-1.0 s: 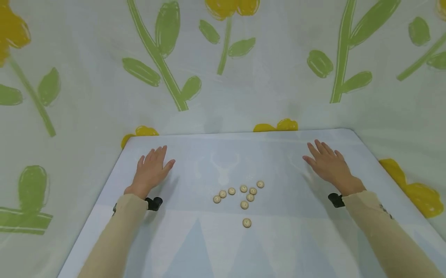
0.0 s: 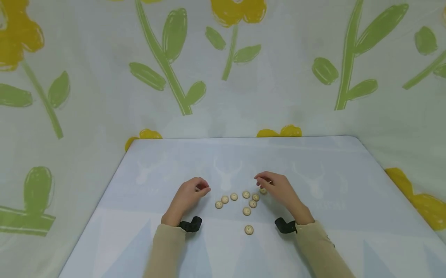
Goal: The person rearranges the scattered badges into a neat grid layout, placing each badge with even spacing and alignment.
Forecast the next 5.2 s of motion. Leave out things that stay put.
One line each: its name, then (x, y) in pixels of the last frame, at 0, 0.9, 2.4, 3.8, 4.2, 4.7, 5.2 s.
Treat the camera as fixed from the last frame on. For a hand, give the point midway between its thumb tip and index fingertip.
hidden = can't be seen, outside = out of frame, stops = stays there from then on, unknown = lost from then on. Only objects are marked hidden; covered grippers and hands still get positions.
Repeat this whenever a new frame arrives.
small round cream badge: (225, 199) (224, 199) (231, 191) (223, 185) stops
left hand: (208, 190) (216, 205) (219, 202) (219, 202) unknown
right hand: (256, 180) (224, 198) (229, 192) (223, 186) stops

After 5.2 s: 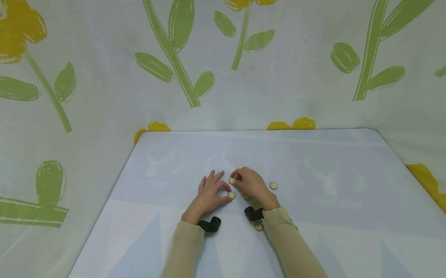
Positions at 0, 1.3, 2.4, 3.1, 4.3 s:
right hand: (231, 182) (239, 176) (243, 193) (245, 199) (245, 193)

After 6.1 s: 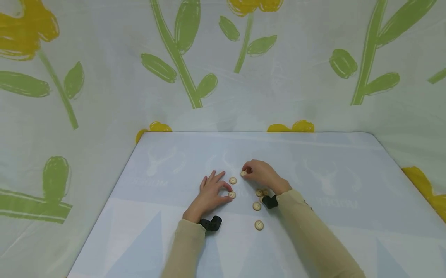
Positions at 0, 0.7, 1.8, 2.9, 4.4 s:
small round cream badge: (244, 174) (236, 168) stops
right hand: (242, 174) (235, 169) (232, 168) (232, 169) (247, 167)

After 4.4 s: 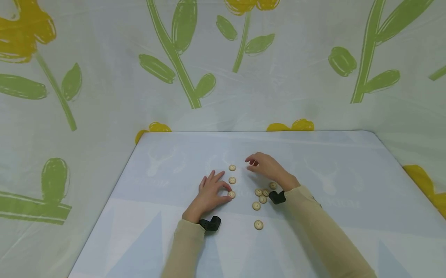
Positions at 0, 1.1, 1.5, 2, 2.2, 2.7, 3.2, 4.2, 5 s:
right hand: (246, 166) (255, 175) (256, 180) (256, 188) (257, 189) (257, 194) (256, 194) (254, 195) (254, 190)

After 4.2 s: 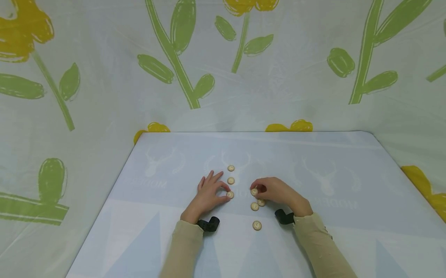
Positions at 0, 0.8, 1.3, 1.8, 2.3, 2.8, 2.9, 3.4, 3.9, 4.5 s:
small round cream badge: (254, 192) (255, 187) (254, 184) (253, 181) (251, 177) (249, 174) (248, 174) (245, 171) stops
right hand: (252, 195) (252, 190) (252, 187) (251, 183) (250, 180) (247, 177) (247, 176) (244, 173) stops

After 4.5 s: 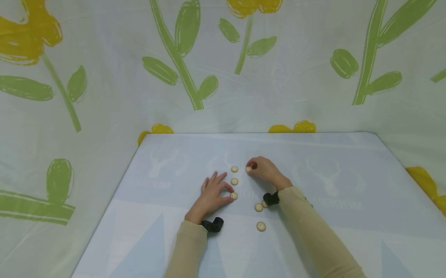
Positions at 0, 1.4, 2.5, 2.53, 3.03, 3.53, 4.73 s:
right hand: (247, 171) (248, 171) (247, 171) (247, 171) (248, 172) (247, 171) (257, 169)

